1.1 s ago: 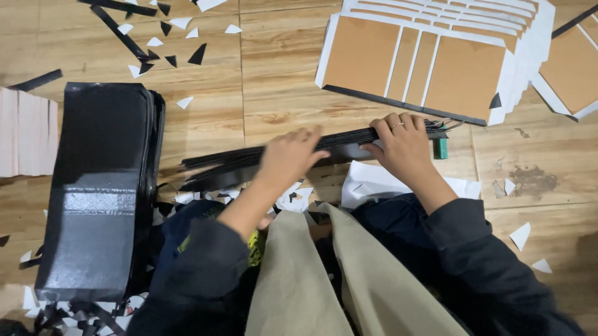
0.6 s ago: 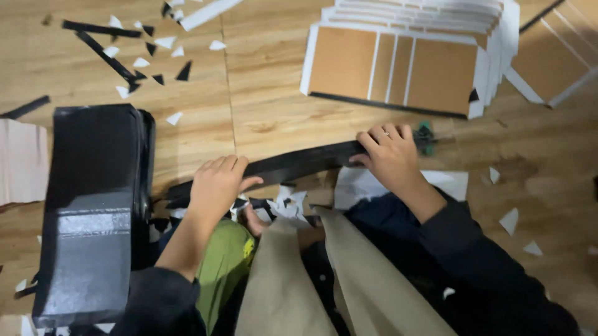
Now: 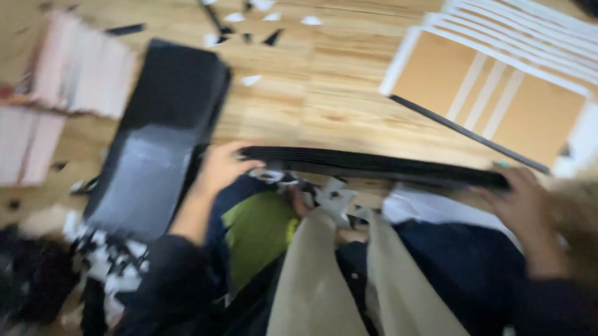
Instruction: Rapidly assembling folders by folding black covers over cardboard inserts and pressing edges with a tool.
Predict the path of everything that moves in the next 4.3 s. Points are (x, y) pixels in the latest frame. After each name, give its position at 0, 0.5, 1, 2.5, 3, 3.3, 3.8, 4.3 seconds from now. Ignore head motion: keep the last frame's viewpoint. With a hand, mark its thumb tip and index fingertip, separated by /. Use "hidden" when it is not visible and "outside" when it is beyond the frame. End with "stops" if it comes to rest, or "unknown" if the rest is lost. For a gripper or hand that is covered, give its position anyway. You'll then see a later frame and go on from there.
stack of black folder covers: (369, 166) (353, 154) (136, 147) (267, 91) stops
unfinished folder with cardboard inserts: (488, 95) (488, 95) (488, 95) (494, 86) (464, 95) (420, 118) (414, 136) (436, 176)
green utility cutter: (497, 185) (497, 185) hidden hidden hidden (526, 190) (596, 223) (596, 223)
left hand: (262, 165)/(256, 148) (269, 156)/(261, 137) (79, 244)/(69, 219) (452, 123)/(478, 92) (425, 109)/(451, 96) (387, 129)/(406, 122) (371, 154)/(397, 145) (392, 168)/(418, 169)

